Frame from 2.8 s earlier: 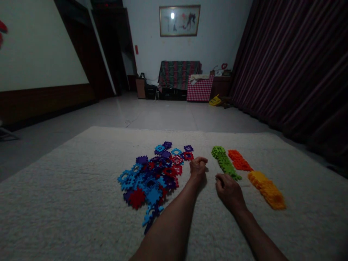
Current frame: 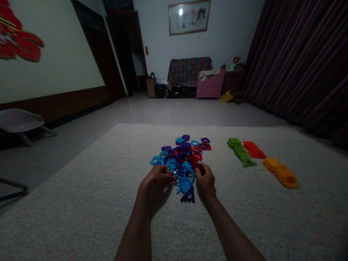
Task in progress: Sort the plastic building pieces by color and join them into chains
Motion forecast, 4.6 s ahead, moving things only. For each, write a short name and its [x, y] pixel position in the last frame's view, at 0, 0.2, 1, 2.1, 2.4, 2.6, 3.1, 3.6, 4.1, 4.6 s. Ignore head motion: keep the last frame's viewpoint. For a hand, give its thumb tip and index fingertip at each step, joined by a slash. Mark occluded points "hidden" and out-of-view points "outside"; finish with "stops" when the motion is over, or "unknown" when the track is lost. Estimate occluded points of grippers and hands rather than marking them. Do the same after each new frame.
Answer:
solid red plastic piece: hidden [173, 168] [195, 163] [213, 151] [213, 151] [213, 151] hidden hidden hidden hidden
red plastic piece: hidden hidden hidden [194, 159] [205, 156] [212, 160] [212, 152] [217, 154] hidden hidden
right hand: [197, 169]/[197, 164] [199, 166]/[199, 163] [200, 164]/[200, 163] [197, 164]/[193, 160] [205, 158]/[203, 154] [217, 153]/[216, 149] [211, 158]/[208, 155] [194, 162]/[188, 157] [192, 161]/[191, 166] [180, 164]/[181, 162]

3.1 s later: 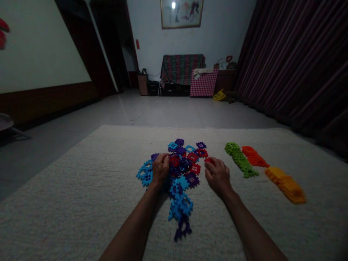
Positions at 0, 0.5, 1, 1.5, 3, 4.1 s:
red plastic piece: [175, 162] [174, 162] [175, 165] [175, 165] [188, 161] [213, 163]
left hand: [167, 158]/[171, 156] [171, 169]/[172, 164] [166, 174]/[172, 170] [167, 169]/[171, 159] [169, 160]/[172, 158] [169, 164]/[171, 159]
right hand: [208, 168]/[205, 164] [189, 175]/[182, 168] [186, 175]/[186, 180] [172, 176]/[174, 174] [187, 162]/[189, 157] [190, 165]/[188, 157]

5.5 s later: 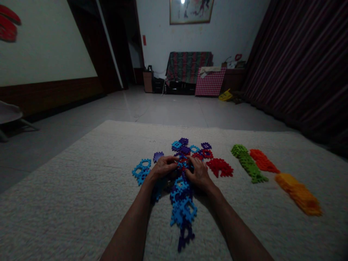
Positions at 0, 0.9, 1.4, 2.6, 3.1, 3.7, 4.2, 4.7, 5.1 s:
red plastic piece: hidden [172, 160] [186, 164] [221, 168] hidden hidden hidden hidden hidden
left hand: [179, 166]/[180, 162] [172, 155]/[173, 154] [183, 157]/[184, 155] [177, 169]/[178, 168] [178, 167]/[179, 168] [173, 160]/[177, 161] [176, 157]/[178, 159] [180, 160]/[182, 160] [183, 163]/[185, 163]
right hand: [187, 168]/[186, 157] [187, 158]/[186, 159] [189, 160]/[189, 159] [195, 170]/[194, 168] [195, 173]/[194, 164] [198, 173]/[199, 174] [196, 165]/[195, 169] [195, 176]/[194, 175] [196, 175]/[194, 174]

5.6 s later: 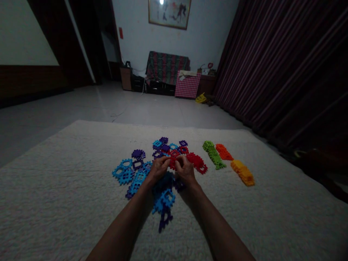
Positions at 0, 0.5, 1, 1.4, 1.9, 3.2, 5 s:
red plastic piece: [173, 161] [197, 162] hidden hidden hidden hidden hidden
bunch of red plastic pieces: hidden hidden hidden hidden [166, 152] [174, 154] [177, 163]
left hand: [169, 160]/[173, 162] [166, 162]/[170, 161] [168, 165]/[170, 161] stops
right hand: [176, 161]/[175, 160] [201, 161]/[200, 159] [175, 158]/[171, 156] [168, 153]/[166, 152] [167, 155]/[165, 152] [172, 154]/[175, 150] [178, 166]/[176, 162]

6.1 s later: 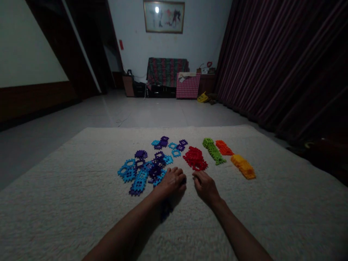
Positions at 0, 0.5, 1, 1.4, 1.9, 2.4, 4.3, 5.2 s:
bunch of red plastic pieces: [195, 159] [195, 159] [195, 159] [196, 158] [197, 160] [197, 167] stops
pile of blue and purple plastic pieces: [148, 173] [148, 173] [148, 173] [148, 173] [148, 173] [148, 173] [151, 166] [146, 176]
left hand: [186, 186]/[186, 180] [177, 173]/[179, 169] [177, 185]/[179, 182] [192, 149]/[192, 146] [192, 150]/[195, 150] [190, 154]/[192, 156] [165, 190]/[167, 191] [184, 148]/[185, 145]
right hand: [196, 178]/[192, 177] [197, 178]/[192, 176] [198, 179]/[193, 177] [203, 169]/[201, 159] [197, 158]/[198, 150] [198, 160]/[196, 156] [201, 156]/[200, 155] [201, 156]/[200, 155]

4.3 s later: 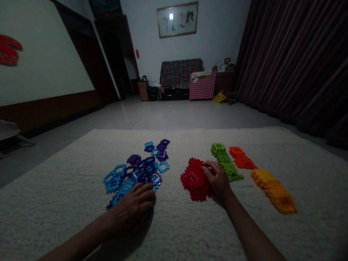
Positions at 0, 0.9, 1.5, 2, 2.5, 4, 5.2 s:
bunch of red plastic pieces: [196, 179] [195, 181] [197, 183] [197, 184] [199, 186] stops
red window-shaped plastic piece: hidden hidden hidden [201, 163] [200, 156] [197, 149] [197, 149]
red plastic piece: hidden hidden hidden hidden hidden [195, 169] [199, 159]
pile of blue and purple plastic pieces: [138, 176] [133, 186] stops
left hand: [148, 211]/[152, 212] [184, 154]/[187, 152] [191, 158]/[196, 154] [194, 162]/[201, 158] [188, 155]/[191, 150] [184, 152]/[185, 147] [186, 152]/[186, 148]
right hand: [204, 167]/[202, 166] [204, 167]/[203, 166] [206, 169]/[203, 163] [207, 165]/[203, 163] [204, 153]/[199, 152] [199, 169]/[200, 172] [197, 159]/[200, 155]

